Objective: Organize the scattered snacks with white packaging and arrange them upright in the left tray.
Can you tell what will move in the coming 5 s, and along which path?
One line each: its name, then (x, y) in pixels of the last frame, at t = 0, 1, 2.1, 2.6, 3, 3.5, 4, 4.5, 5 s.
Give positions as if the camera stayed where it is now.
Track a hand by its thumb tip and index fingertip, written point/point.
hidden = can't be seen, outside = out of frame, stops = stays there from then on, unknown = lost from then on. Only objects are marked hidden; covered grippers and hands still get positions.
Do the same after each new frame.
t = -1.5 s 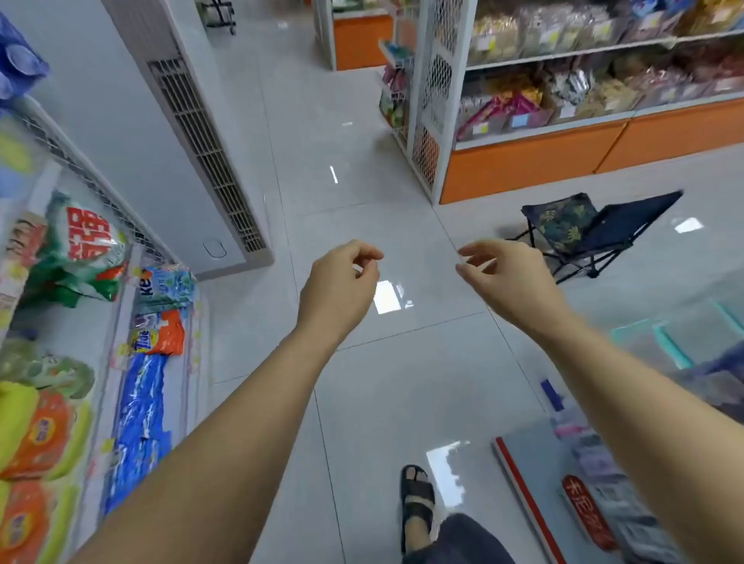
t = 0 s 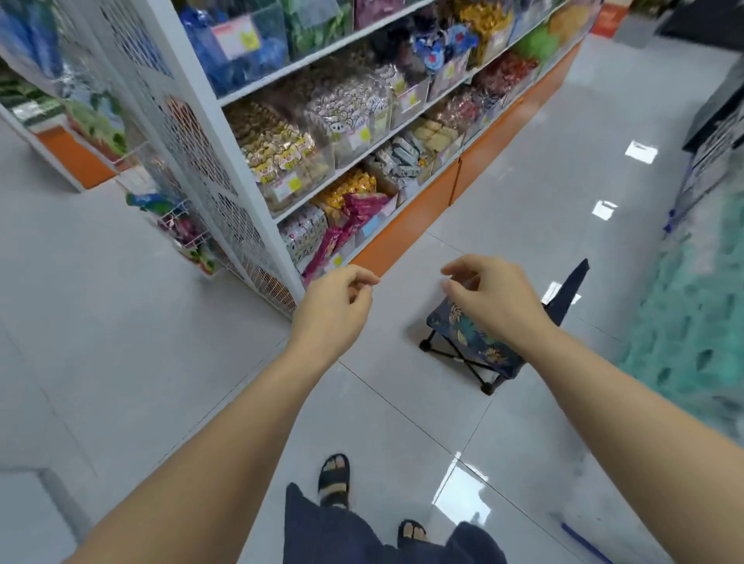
white snack packet: hidden hidden hidden hidden (390, 159) (390, 159) (390, 159) (391, 170) (388, 175)
left hand: (364, 281)/(377, 280) (433, 113)/(442, 114) (408, 83)/(407, 83) (393, 159)/(394, 158) (378, 183)/(375, 187) (396, 181)/(394, 179) (401, 182)/(401, 180) (399, 162)/(382, 156) (393, 165)/(378, 161)
right hand: (444, 276)/(439, 270) (475, 114)/(472, 116) (432, 67)/(426, 73) (417, 128)/(414, 134) (391, 169)/(386, 170) (411, 172)/(406, 165) (410, 172)/(404, 162) (407, 163)/(402, 153) (411, 161)/(405, 147)

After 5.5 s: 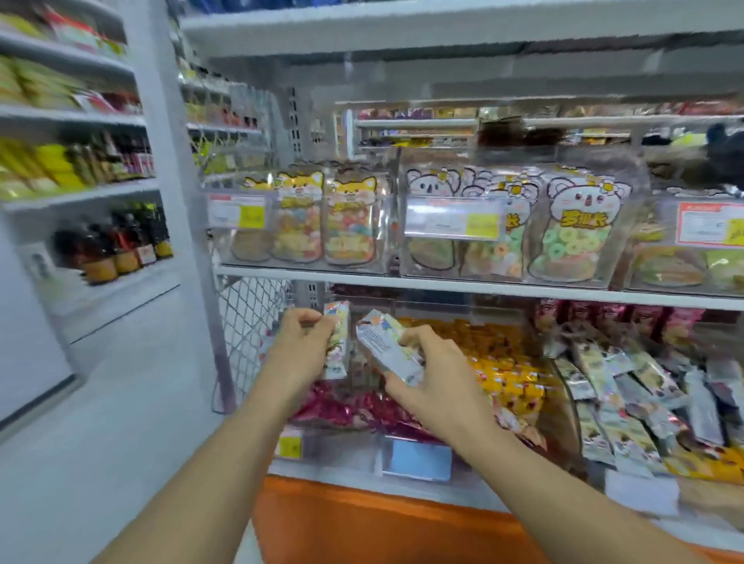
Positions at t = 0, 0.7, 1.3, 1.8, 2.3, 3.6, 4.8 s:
white snack packet: (336, 340) (292, 314) (276, 314) stops
white snack packet: (389, 347) (313, 317) stops
small bunch of white snack packets: hidden hidden hidden hidden (585, 374) (552, 363) (307, 315)
bunch of white cartoon snack packets: hidden hidden hidden (640, 388) (633, 390) (611, 360) (354, 318)
left hand: (334, 312)/(330, 321) (290, 326)/(296, 310) (303, 326)/(315, 312) (510, 345)/(519, 333) (590, 407)/(613, 344) (563, 373)/(591, 324) (308, 318)/(312, 305)
right hand: (385, 372)/(397, 338) (297, 331)/(311, 312) (331, 337)/(324, 312) (541, 390)/(530, 371) (619, 412)/(621, 346) (588, 398)/(605, 344) (347, 335)/(362, 312)

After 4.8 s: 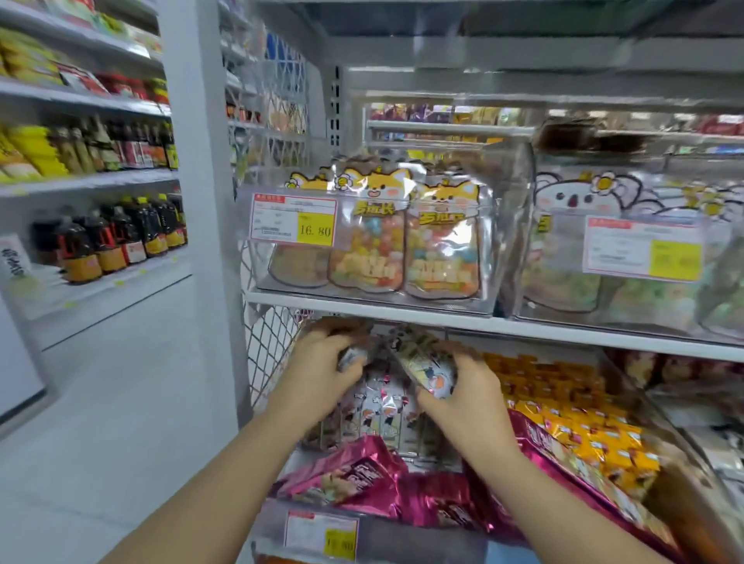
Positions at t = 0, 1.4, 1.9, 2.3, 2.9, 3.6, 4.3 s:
small bunch of white snack packets: (356, 351) hidden (395, 357) (395, 357) hidden hidden hidden
small bunch of white snack packets: hidden hidden hidden outside outside outside (572, 459)
bunch of white snack packets: hidden hidden outside outside outside outside (697, 469)
left hand: (361, 358)/(363, 339) (417, 378)/(424, 353) outside outside outside outside (546, 476)/(639, 469)
right hand: (414, 384)/(431, 352) (454, 403)/(437, 367) outside/(737, 458) outside outside outside (624, 512)/(683, 490)

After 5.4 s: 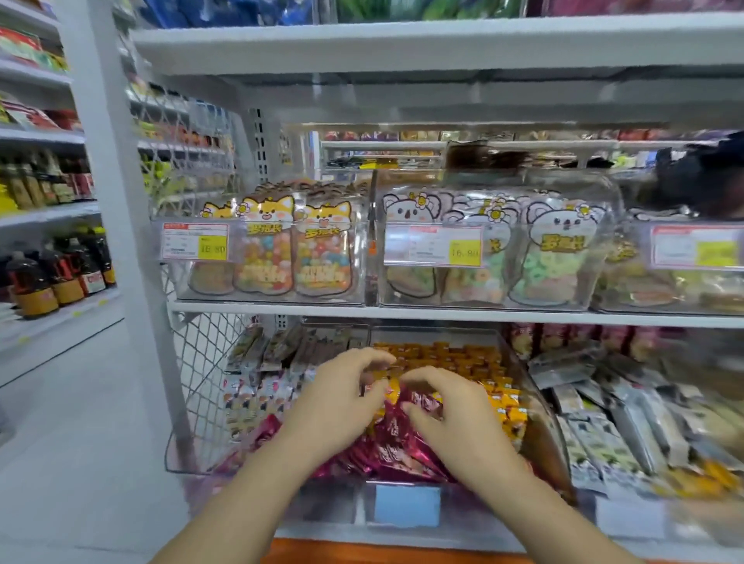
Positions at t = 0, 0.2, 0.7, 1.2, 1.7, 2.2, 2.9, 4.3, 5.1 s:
handful of white snack packets: hidden (568, 365) (568, 365) (589, 378) (585, 385) (590, 385) (575, 386) (284, 402) (307, 409)
left hand: (386, 379)/(402, 355) (471, 388)/(485, 370) (604, 391)/(613, 387) (590, 388)/(592, 339) (587, 412)/(573, 355) (584, 404)/(613, 343) (584, 383)/(608, 349) (204, 417)/(223, 361) (264, 404)/(257, 368)
right hand: (398, 399)/(390, 373) (483, 404)/(472, 380) (655, 421)/(658, 389) (623, 395)/(647, 364) (614, 399)/(628, 370) (619, 400)/(628, 366) (630, 387)/(640, 370) (282, 403)/(285, 379) (307, 402)/(296, 382)

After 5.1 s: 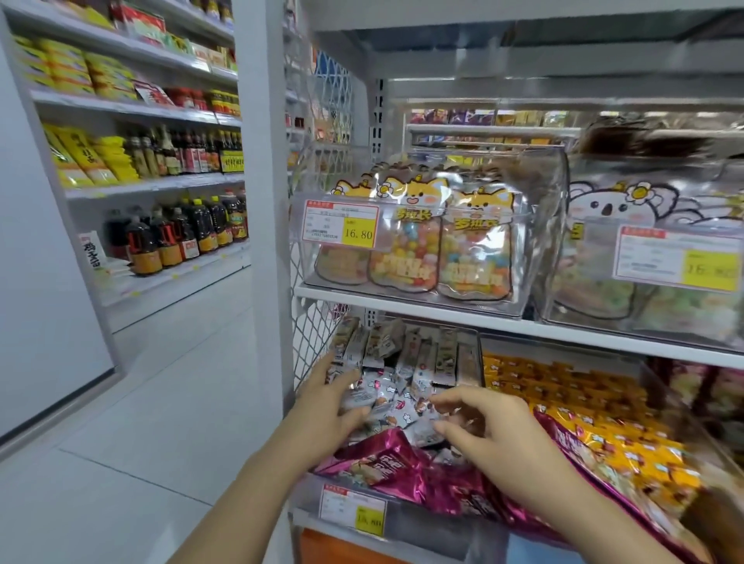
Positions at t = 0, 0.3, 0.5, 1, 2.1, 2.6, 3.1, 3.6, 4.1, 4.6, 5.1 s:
handful of white snack packets: (389, 407) (326, 398) (326, 398) (326, 398) hidden hidden hidden hidden hidden hidden hidden
stack of white snack packets: outside outside outside outside outside outside (682, 459) (369, 374) (366, 399) (382, 405) (407, 413)
stack of white cartoon snack packets: outside outside outside outside outside outside (712, 439) (421, 385) (426, 416) stops
left hand: (372, 407)/(363, 364) (421, 379)/(429, 354) (560, 412)/(570, 393) outside outside outside (692, 460)/(675, 405) (367, 367)/(374, 334) (350, 419)/(362, 382) (412, 377)/(420, 356) outside
right hand: (434, 421)/(421, 395) (486, 430)/(475, 411) (573, 450)/(559, 432) outside outside outside (699, 474)/outside (424, 400)/(429, 340) (415, 431)/(400, 425) (486, 438)/(459, 410) outside/(737, 478)

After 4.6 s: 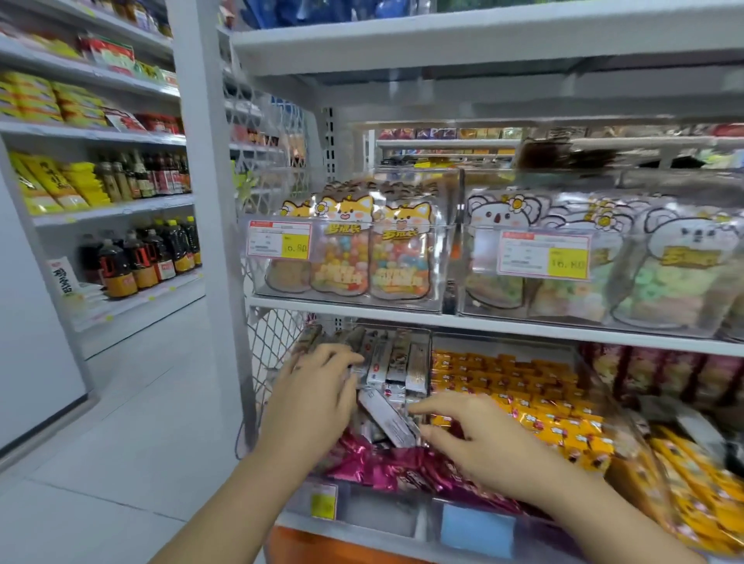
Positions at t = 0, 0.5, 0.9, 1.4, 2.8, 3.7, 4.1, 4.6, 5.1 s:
few white snack packets: outside outside outside outside (335, 373) (349, 392) (377, 399) stops
left hand: (354, 371)/(363, 352) (627, 440)/(629, 425) (696, 467)/(698, 451) (697, 470)/(700, 460) (332, 399)/(323, 341) (326, 404)/(344, 371) (368, 388)/(380, 372) (611, 444)/(622, 429) (684, 448)/(691, 439)
right hand: (415, 417)/(394, 397) (651, 463)/(626, 437) outside outside (357, 409)/(354, 339) (404, 394)/(390, 375) (428, 417)/(414, 391) (658, 460)/(638, 437) outside

